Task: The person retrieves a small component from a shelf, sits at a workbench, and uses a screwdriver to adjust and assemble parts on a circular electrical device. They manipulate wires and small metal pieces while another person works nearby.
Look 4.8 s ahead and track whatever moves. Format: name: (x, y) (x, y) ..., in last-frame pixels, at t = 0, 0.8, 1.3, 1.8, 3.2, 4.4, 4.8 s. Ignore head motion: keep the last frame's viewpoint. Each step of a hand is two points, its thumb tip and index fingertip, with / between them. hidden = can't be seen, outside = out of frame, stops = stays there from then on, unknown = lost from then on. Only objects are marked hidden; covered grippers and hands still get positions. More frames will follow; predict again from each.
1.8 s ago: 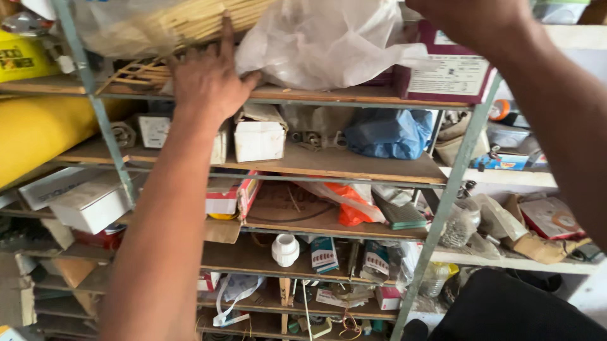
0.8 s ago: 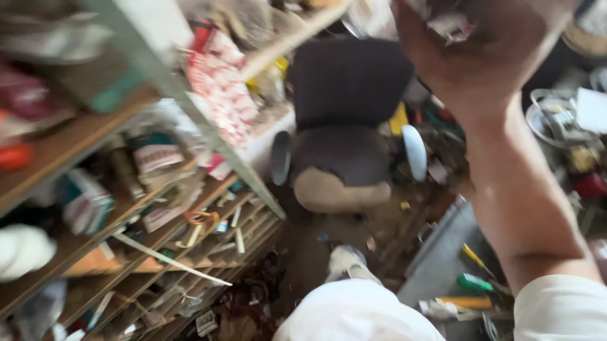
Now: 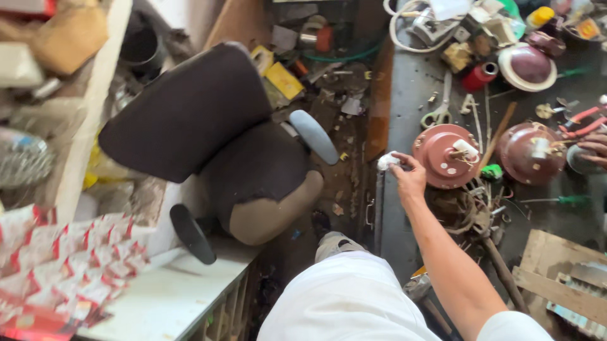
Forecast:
small clear plastic bag: (387, 162) (398, 212) (394, 218) (397, 192) (388, 178) (363, 199) (367, 203)
black office chair: (249, 166) (249, 166) (269, 160) (280, 143) (303, 137) (319, 143) (319, 143)
left hand: (159, 259)/(123, 246) (308, 221)/(314, 188) (316, 184)/(331, 158) (310, 170)/(329, 159) (303, 149)/(323, 137) (356, 197)/(374, 199) (360, 200)/(379, 201)
right hand: (390, 165)/(393, 154) (401, 216)/(404, 210) (398, 225)/(397, 215) (397, 196)/(399, 188) (386, 184)/(393, 179) (366, 207)/(369, 206) (365, 213)/(372, 210)

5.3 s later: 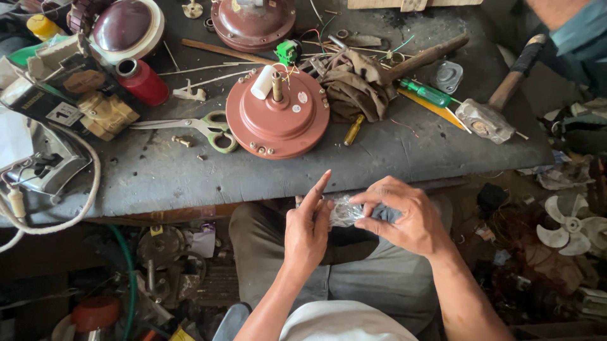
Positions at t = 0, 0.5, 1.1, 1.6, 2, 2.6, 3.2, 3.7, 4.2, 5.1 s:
small clear plastic bag: (343, 211) (342, 217) (347, 221) (347, 225) (351, 229) (363, 217) (345, 211) (336, 235) (344, 253) (250, 265)
white plastic ring clamp: hidden hidden hidden hidden hidden hidden (366, 203) (354, 227) (345, 210) (241, 239)
left hand: (329, 204)/(326, 170) (333, 205)/(331, 174) (338, 207)/(347, 186) (338, 204)/(348, 190) (344, 205)/(355, 192) (352, 214)/(360, 199) (327, 215)/(330, 207) (335, 236)/(326, 241) (340, 262)/(325, 272) (234, 238)/(249, 222)
right hand: (358, 222)/(354, 198) (354, 227)/(347, 200) (356, 225)/(356, 203) (360, 229)/(369, 217) (359, 230)/(361, 205) (373, 218)/(377, 194) (369, 214)/(378, 199) (354, 231)/(359, 221) (356, 223)/(364, 216) (243, 241)/(234, 225)

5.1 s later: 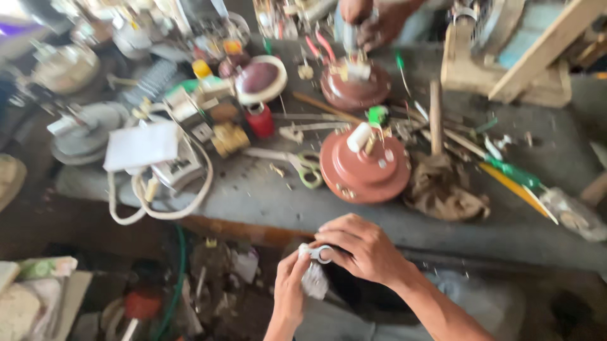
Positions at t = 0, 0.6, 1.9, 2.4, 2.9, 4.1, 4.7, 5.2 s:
small clear plastic bag: (314, 280) (292, 273) (333, 262) (343, 261) hidden (300, 151) stops
white plastic ring clamp: (317, 253) (286, 232) (330, 221) (355, 215) (381, 148) (378, 137) stops
left hand: (307, 252)/(320, 242) (279, 239)/(285, 221) (328, 228)/(321, 202) (351, 227)/(337, 191) (337, 141)/(324, 101) (371, 146)/(357, 108) stops
right hand: (323, 252)/(322, 235) (284, 181)/(286, 179) (333, 232)/(332, 218) (357, 225)/(359, 214) (382, 157)/(384, 146) (378, 149)/(385, 139) (379, 146)/(385, 137) (379, 143)/(386, 137)

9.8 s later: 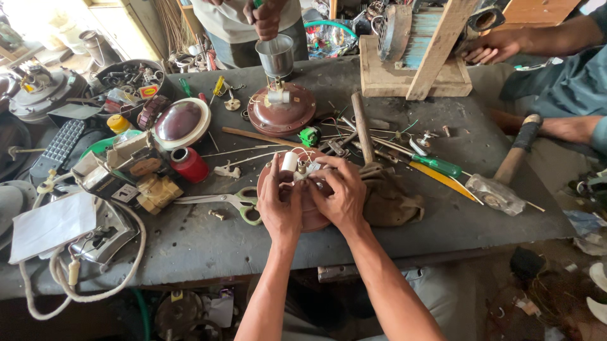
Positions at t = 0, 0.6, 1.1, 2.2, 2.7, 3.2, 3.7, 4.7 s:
small yellow screwdriver: (218, 86) (218, 86) (218, 86) (218, 86) (241, 90) (267, 94) (297, 100) (333, 195)
left hand: (299, 184)/(275, 154) (298, 183)/(275, 155) (298, 183)/(274, 155) (299, 182)/(273, 150) (310, 194)/(284, 167) (312, 194)/(287, 164) (298, 180)/(274, 150) (309, 184)/(298, 152)
right hand: (311, 180)/(314, 173) (311, 181)/(313, 175) (311, 180)/(312, 175) (259, 102)/(259, 96) (212, 92)/(206, 95) (202, 88)/(203, 92) (307, 77)/(305, 70) (339, 209)/(330, 192)

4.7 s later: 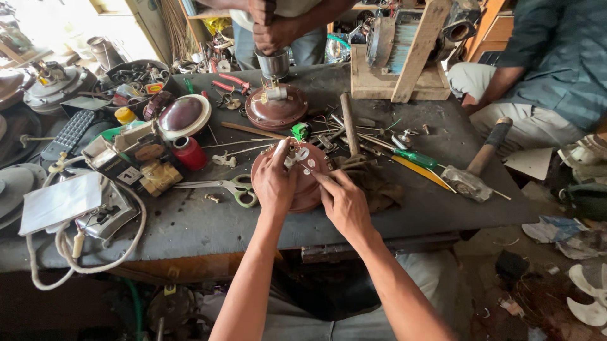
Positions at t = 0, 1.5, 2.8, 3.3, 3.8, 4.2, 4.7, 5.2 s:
white plastic ring clamp: (297, 156) (302, 163) hidden hidden hidden (306, 151) (316, 150) (313, 151)
small yellow screwdriver: (318, 177) hidden hidden hidden hidden (359, 159) (368, 161) (377, 164)
white cylindrical capacitor: hidden hidden hidden hidden (282, 144) (294, 140) (308, 135) (317, 136)
left hand: (296, 168)/(288, 138) (299, 168)/(294, 157) (356, 190)/(351, 179) (352, 185)/(349, 171) (300, 167)/(294, 141) (306, 163)/(298, 131) (313, 157)/(305, 123) (322, 163)/(308, 121)

